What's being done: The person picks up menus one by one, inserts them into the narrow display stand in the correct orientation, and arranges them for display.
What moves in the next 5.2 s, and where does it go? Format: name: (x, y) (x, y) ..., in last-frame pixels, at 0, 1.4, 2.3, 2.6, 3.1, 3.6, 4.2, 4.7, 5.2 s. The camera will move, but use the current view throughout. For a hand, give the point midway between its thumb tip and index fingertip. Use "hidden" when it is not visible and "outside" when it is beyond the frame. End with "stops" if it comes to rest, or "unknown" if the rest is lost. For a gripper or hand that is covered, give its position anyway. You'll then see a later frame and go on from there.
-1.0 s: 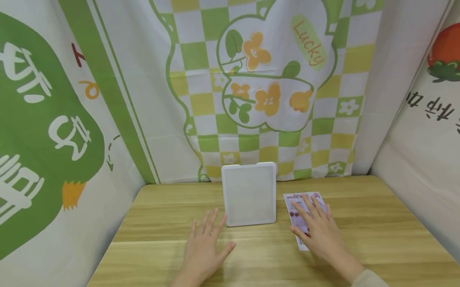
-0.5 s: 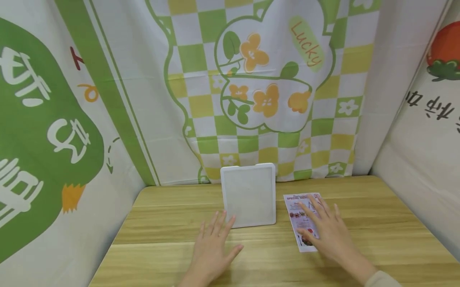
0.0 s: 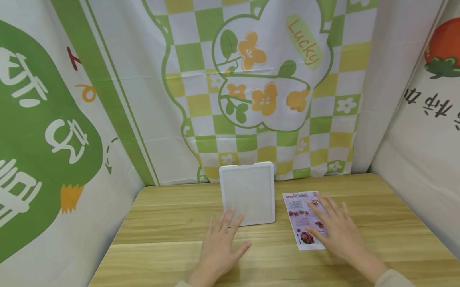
left hand: (240, 225) (264, 231) (281, 230) (286, 232) (293, 232) (298, 229) stops
right hand: (298, 213) (316, 218) (319, 221) (320, 223) stops

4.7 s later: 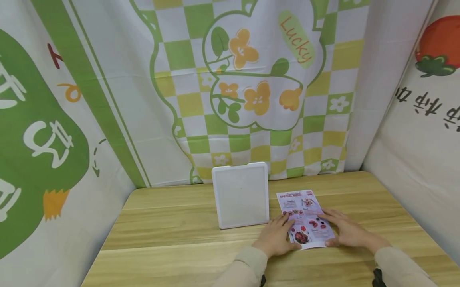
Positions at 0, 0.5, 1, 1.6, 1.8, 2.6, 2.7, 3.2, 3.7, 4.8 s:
printed paper menu: (304, 217) (304, 216) (304, 216) (308, 212) (308, 212) (312, 216) (311, 216) (310, 217) (302, 220) (264, 223)
left hand: (290, 229) (290, 229) (289, 229) (284, 217) (282, 214) (282, 215) (282, 215) (280, 216) (272, 222) (236, 226)
right hand: (312, 226) (313, 225) (315, 212) (319, 215) (320, 216) (326, 218) (325, 218) (324, 221) (317, 225) (280, 224)

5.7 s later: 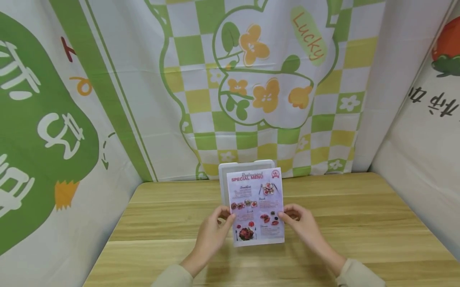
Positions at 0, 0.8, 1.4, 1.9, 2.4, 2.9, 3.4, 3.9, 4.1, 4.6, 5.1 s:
printed paper menu: (257, 208) (252, 188) (247, 171) (247, 154) (245, 139) (242, 128) (241, 125) (242, 128) (241, 133) (242, 142) (245, 149)
left hand: (228, 212) (223, 193) (220, 178) (219, 158) (218, 145) (215, 135) (214, 133) (214, 136) (215, 139) (216, 147) (218, 150)
right hand: (272, 211) (268, 192) (266, 175) (264, 157) (263, 142) (260, 132) (260, 128) (259, 132) (259, 135) (259, 145) (260, 153)

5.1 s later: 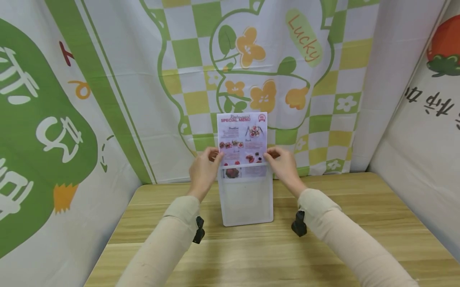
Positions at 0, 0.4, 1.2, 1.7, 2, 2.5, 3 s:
printed paper menu: (243, 150) (241, 156) (242, 162) (243, 171) (244, 173) (245, 177) (246, 180)

